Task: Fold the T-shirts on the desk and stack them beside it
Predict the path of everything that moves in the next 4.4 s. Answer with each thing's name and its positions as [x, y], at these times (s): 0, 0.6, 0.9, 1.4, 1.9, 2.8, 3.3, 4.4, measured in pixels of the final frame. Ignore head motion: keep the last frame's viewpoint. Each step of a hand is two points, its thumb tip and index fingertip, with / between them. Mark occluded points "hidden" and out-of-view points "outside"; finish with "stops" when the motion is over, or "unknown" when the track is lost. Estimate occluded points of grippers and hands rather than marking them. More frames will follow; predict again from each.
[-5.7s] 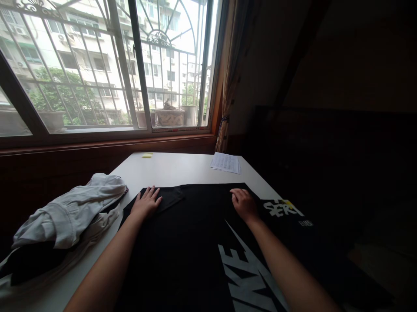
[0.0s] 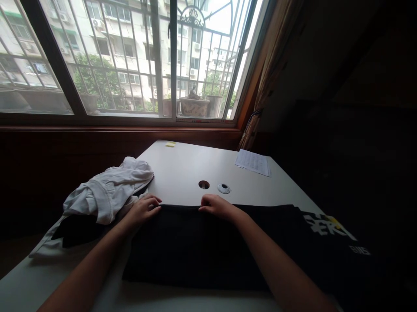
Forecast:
black Nike T-shirt: [218, 246] [219, 244] [215, 244] [223, 245] [226, 244] [224, 243] stops
left hand: [162, 208]/[159, 210] [159, 203]/[156, 205] [153, 206]/[151, 207] [180, 212]/[185, 209] [200, 207]/[198, 206] [189, 208]/[191, 208] [182, 208]/[183, 208] [180, 200]/[184, 193]
right hand: [199, 210]/[202, 208] [203, 207]/[204, 203] [231, 209]/[233, 204] [291, 211]/[291, 210] [287, 205]/[289, 207] [298, 205]/[296, 206] [291, 206]/[289, 204] [291, 207]/[289, 204]

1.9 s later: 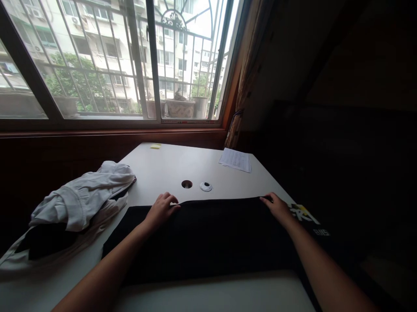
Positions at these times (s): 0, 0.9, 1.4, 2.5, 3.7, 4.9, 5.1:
left hand: [179, 206]/[178, 206] [168, 208]/[171, 208] [162, 209]/[164, 209] [161, 201]/[166, 193] [149, 207]/[148, 194] stops
right hand: [261, 198]/[264, 200] [271, 197]/[271, 198] [265, 198]/[264, 196] [266, 200]/[265, 197] [266, 200]/[265, 200] [288, 238]/[295, 241] [292, 245]/[302, 252]

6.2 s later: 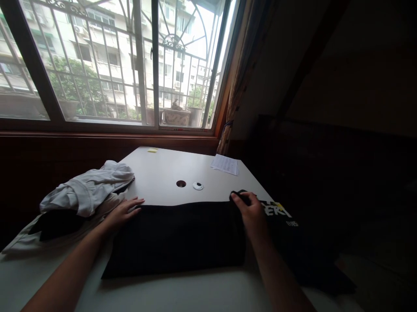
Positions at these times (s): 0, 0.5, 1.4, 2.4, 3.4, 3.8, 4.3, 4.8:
black Nike T-shirt: [186, 238] [165, 237] [182, 243] [195, 240] [189, 224] stops
left hand: [143, 210]/[145, 202] [141, 210]/[144, 203] [145, 215]/[147, 212] [150, 219]/[154, 215] [157, 219]/[165, 214] [160, 218]/[166, 217] [160, 220]/[164, 219] [158, 224]/[160, 226]
right hand: [233, 195]/[237, 197] [177, 247]/[174, 234] [213, 236]/[208, 232] [201, 263]/[198, 250] [220, 233]/[214, 229] [216, 234]/[211, 230] [214, 230]/[213, 221] [214, 234]/[213, 231]

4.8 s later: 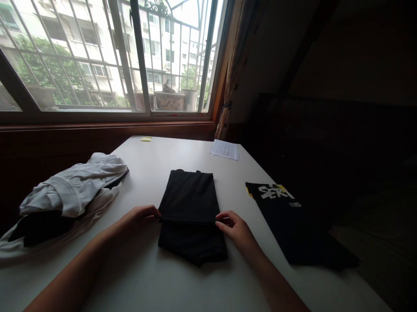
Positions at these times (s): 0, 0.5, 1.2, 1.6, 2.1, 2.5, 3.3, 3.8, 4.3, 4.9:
left hand: [157, 217]/[159, 218] [158, 227]/[162, 219] [160, 222]/[165, 221] [160, 221]/[173, 215] [163, 219]/[169, 220] [168, 244]/[182, 226] [165, 211]/[171, 209] [156, 253]/[168, 252] [153, 258]/[160, 262] [194, 212]/[196, 197]
right hand: [217, 222]/[217, 219] [219, 226]/[216, 222] [223, 219]/[217, 218] [222, 214]/[218, 215] [217, 221]/[215, 221] [217, 222]/[215, 220] [229, 207]/[223, 205] [230, 236]/[223, 236] [225, 253]/[221, 253] [208, 249]/[203, 227]

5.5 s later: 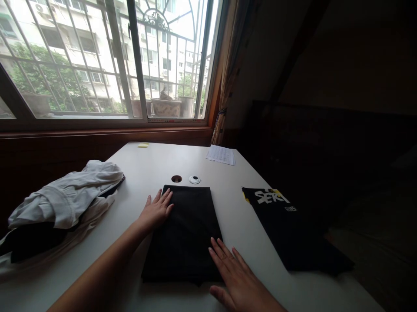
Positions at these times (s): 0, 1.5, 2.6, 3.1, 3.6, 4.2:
black Nike T-shirt: [185, 231] [182, 228] [179, 213] [194, 226] stops
left hand: [173, 205]/[173, 193] [177, 208]/[177, 195] [168, 206]/[170, 206] [189, 239]/[198, 238] [191, 247]/[204, 244] [190, 242]/[201, 239]
right hand: [213, 289]/[207, 250] [215, 197]/[216, 191] [212, 219]/[206, 220] [218, 202]/[216, 195] [214, 198]/[213, 192] [215, 199]/[215, 193]

